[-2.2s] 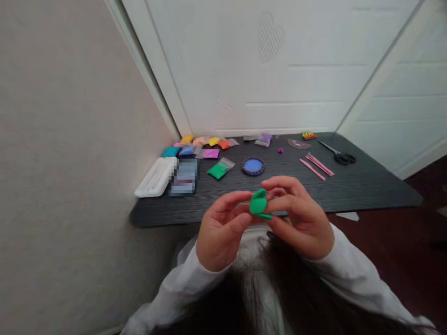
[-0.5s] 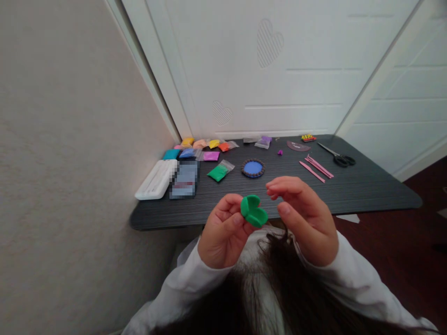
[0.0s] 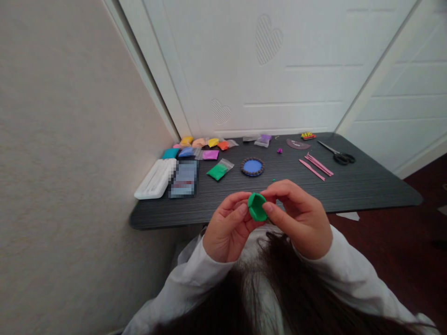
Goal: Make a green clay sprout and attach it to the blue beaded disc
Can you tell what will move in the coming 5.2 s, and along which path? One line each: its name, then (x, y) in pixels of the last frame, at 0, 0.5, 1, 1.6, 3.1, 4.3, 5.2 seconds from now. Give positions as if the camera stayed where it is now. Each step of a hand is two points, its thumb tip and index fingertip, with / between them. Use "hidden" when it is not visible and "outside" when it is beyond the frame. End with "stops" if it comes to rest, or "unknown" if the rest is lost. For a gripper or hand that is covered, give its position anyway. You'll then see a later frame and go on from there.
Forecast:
green clay sprout: (257, 207) (256, 200) (255, 200) (257, 203) (262, 211) (258, 217) (261, 223)
left hand: (245, 206)/(247, 195) (260, 221)/(250, 190) (256, 219)/(250, 192) (256, 222)/(252, 194) (256, 229)/(254, 205) (250, 226)/(253, 212) (251, 228)/(256, 220)
right hand: (267, 209)/(263, 198) (266, 204)/(264, 194) (267, 206)/(266, 185) (272, 207)/(268, 187) (263, 215)/(264, 205) (261, 220)/(260, 210) (263, 226)/(262, 214)

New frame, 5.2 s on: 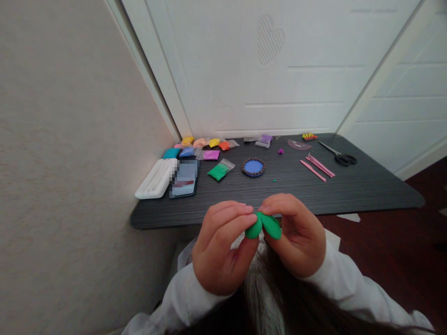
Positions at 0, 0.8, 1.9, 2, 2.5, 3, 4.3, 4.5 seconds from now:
green clay sprout: (263, 224) (258, 223) (239, 196) (242, 196) (252, 192) (250, 189) (254, 193) (256, 196)
left hand: (252, 229)/(257, 221) (249, 224)/(253, 213) (241, 197)/(240, 191) (244, 196)/(242, 191) (241, 195)/(245, 189) (247, 199)/(246, 191) (247, 199)/(248, 190) (243, 201)/(248, 191)
right hand: (264, 227)/(263, 215) (263, 228)/(263, 215) (252, 214)/(254, 187) (251, 213)/(252, 186) (258, 202)/(256, 190) (257, 199)/(253, 188) (265, 208)/(263, 190) (266, 212)/(262, 196)

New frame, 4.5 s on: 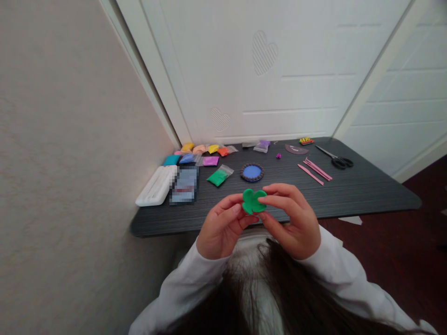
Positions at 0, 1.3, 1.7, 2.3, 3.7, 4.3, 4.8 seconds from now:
green clay sprout: (254, 202) (262, 223) (264, 225) (265, 224) (266, 223) (265, 219) (270, 197)
left hand: (241, 207)/(246, 196) (252, 239)/(251, 212) (253, 240)/(251, 215) (257, 239)/(251, 214) (259, 240)/(252, 215) (257, 233)/(252, 211) (254, 224)/(254, 213)
right hand: (264, 217)/(259, 201) (271, 233)/(264, 228) (271, 235)/(267, 233) (266, 235)/(267, 232) (269, 233)/(266, 234) (269, 229)/(263, 224) (272, 210)/(270, 201)

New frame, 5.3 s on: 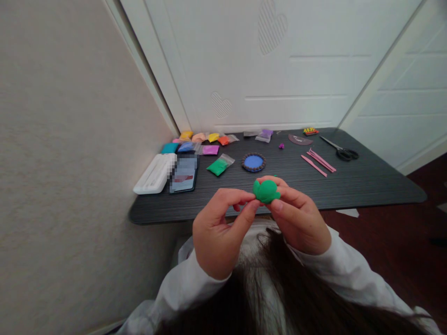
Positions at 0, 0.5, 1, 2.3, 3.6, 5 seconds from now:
green clay sprout: (266, 191) (262, 191) (260, 190) (259, 193) (254, 195) (265, 196)
left hand: (254, 208)/(254, 201) (250, 206)/(253, 197) (250, 203)/(251, 195) (248, 201)/(246, 191) (242, 192)/(248, 190) (254, 208)/(250, 208)
right hand: (274, 205)/(267, 196) (272, 208)/(262, 198) (270, 205)/(260, 194) (267, 207)/(255, 195) (260, 206)/(253, 198) (261, 213)/(258, 202)

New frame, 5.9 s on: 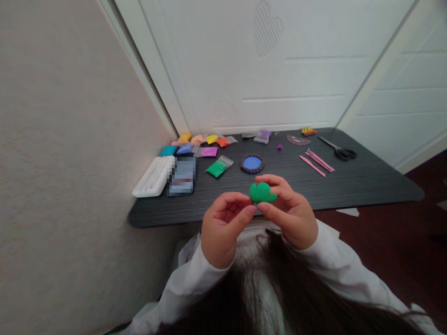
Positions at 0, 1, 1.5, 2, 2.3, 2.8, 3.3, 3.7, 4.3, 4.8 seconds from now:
green clay sprout: (262, 194) (249, 194) (250, 199) (246, 194) (244, 196) (245, 211) (246, 220) (243, 217) (243, 206) (247, 203)
left hand: (252, 210)/(247, 202) (239, 196)/(242, 187) (239, 195)/(246, 191) (248, 203)/(246, 189) (243, 201)/(248, 191) (249, 213)/(247, 199) (247, 220)/(252, 206) (248, 215)/(250, 207) (247, 207)/(247, 202) (249, 204)/(249, 201)
right hand: (260, 208)/(258, 198) (253, 220)/(246, 201) (254, 214)/(249, 202) (257, 216)/(247, 200) (271, 203)/(264, 188) (261, 223)/(254, 202) (264, 230)/(254, 210) (261, 228)/(251, 209) (256, 221)/(249, 205) (255, 213)/(252, 195)

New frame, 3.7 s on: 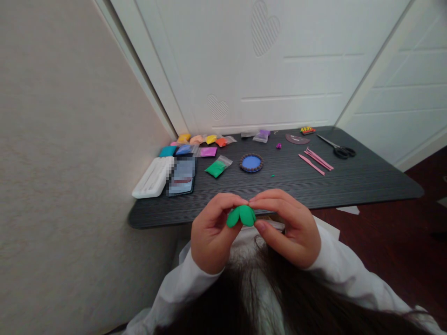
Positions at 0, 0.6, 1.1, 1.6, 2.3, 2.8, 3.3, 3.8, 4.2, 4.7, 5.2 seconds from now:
green clay sprout: (242, 216) (242, 206) (246, 202) (251, 204) (253, 194) (255, 194) (254, 195) (254, 195) (254, 195) (253, 194) (265, 187)
left hand: (246, 215)/(248, 207) (246, 206)/(245, 202) (248, 204)/(247, 201) (248, 210)/(248, 201) (251, 205)/(243, 189) (247, 205)/(243, 192) (249, 204)/(243, 192) (249, 204)/(242, 192) (248, 203)/(244, 193) (248, 201)/(244, 192) (237, 187)/(234, 176)
right hand: (259, 227)/(249, 208) (255, 220)/(248, 204) (254, 213)/(251, 195) (259, 207)/(252, 201) (254, 197)/(255, 195) (253, 198)/(256, 198) (248, 199)/(251, 199) (249, 200)/(249, 200) (250, 199)/(248, 200) (250, 198)/(248, 198) (262, 185)/(261, 187)

